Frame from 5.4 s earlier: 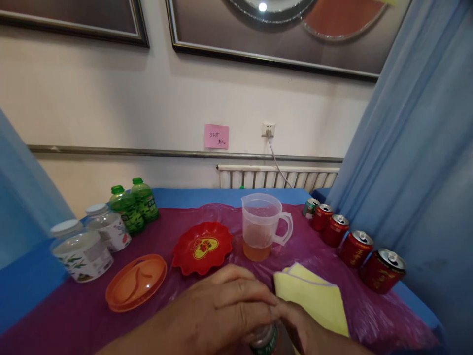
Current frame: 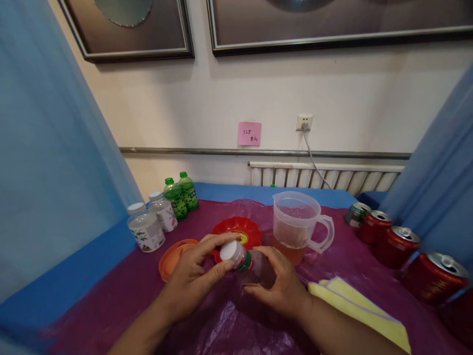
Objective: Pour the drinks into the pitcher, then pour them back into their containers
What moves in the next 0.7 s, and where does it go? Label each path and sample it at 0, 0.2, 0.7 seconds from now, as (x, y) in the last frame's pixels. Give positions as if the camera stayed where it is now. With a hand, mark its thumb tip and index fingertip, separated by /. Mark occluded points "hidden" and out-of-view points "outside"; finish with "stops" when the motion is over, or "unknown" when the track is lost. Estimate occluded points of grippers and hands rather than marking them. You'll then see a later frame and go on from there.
clear plastic bottle with green neck band: (253, 267) (250, 277) (253, 298)
white bottle cap: (230, 250) (233, 259) (239, 291)
left hand: (232, 260)/(237, 239) (233, 270)/(243, 246) (261, 324)/(275, 288)
right hand: (247, 289)/(251, 255) (245, 302)/(247, 263) (250, 335)/(238, 284)

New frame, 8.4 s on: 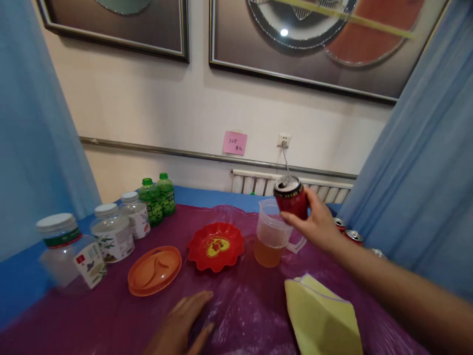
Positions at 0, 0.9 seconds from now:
red can with black rim: (291, 198) (186, 200)
right hand: (280, 215)/(288, 193) (216, 323)/(213, 289)

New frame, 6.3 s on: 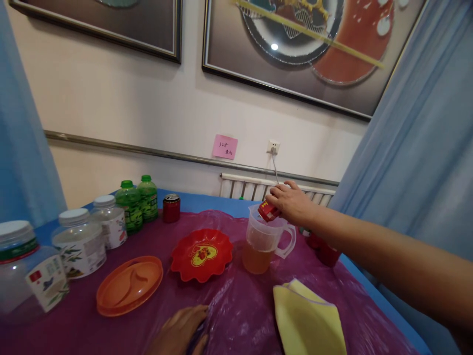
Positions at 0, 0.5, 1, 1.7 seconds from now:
red can with gold lettering: (271, 207) (276, 205) (284, 192) (183, 232)
right hand: (277, 205)/(269, 202) (282, 209)/(275, 199) (277, 205)/(284, 188) (228, 293)/(231, 261)

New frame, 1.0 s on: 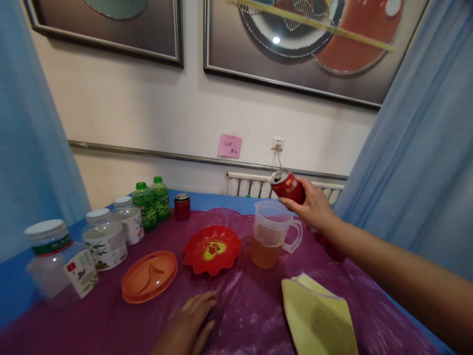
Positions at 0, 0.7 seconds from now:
red can with gold lettering: (288, 187) (193, 228)
left hand: (208, 325)/(217, 303) (201, 229)/(193, 217)
right hand: (281, 200)/(288, 183) (237, 284)/(239, 254)

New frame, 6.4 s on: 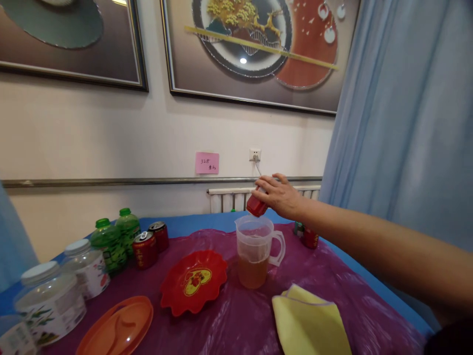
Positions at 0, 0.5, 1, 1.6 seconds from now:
red can with gold lettering: (259, 201) (260, 213) (243, 233) (138, 260)
right hand: (267, 197)/(254, 193) (264, 210)/(254, 207) (235, 244)/(242, 227) outside/(209, 316)

